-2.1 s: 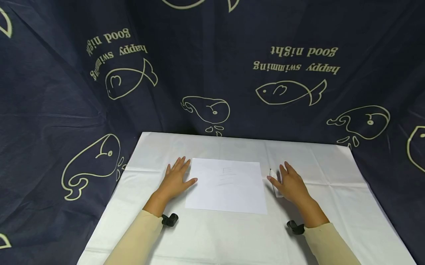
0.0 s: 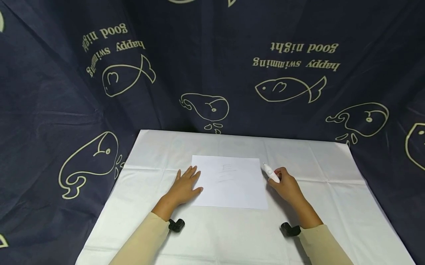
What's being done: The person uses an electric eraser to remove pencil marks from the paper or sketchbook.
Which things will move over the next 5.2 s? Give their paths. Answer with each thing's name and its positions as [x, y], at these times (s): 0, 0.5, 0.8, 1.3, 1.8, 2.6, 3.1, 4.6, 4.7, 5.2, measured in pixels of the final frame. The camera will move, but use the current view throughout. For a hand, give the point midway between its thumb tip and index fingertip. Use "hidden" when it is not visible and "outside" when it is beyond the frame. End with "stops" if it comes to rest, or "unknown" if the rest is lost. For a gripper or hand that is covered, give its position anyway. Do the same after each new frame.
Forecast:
white electric eraser: [271, 173] [265, 175] [261, 177] [254, 182] [251, 184] stops
right hand: [277, 177] [270, 177] [264, 179] [258, 185] [254, 187] stops

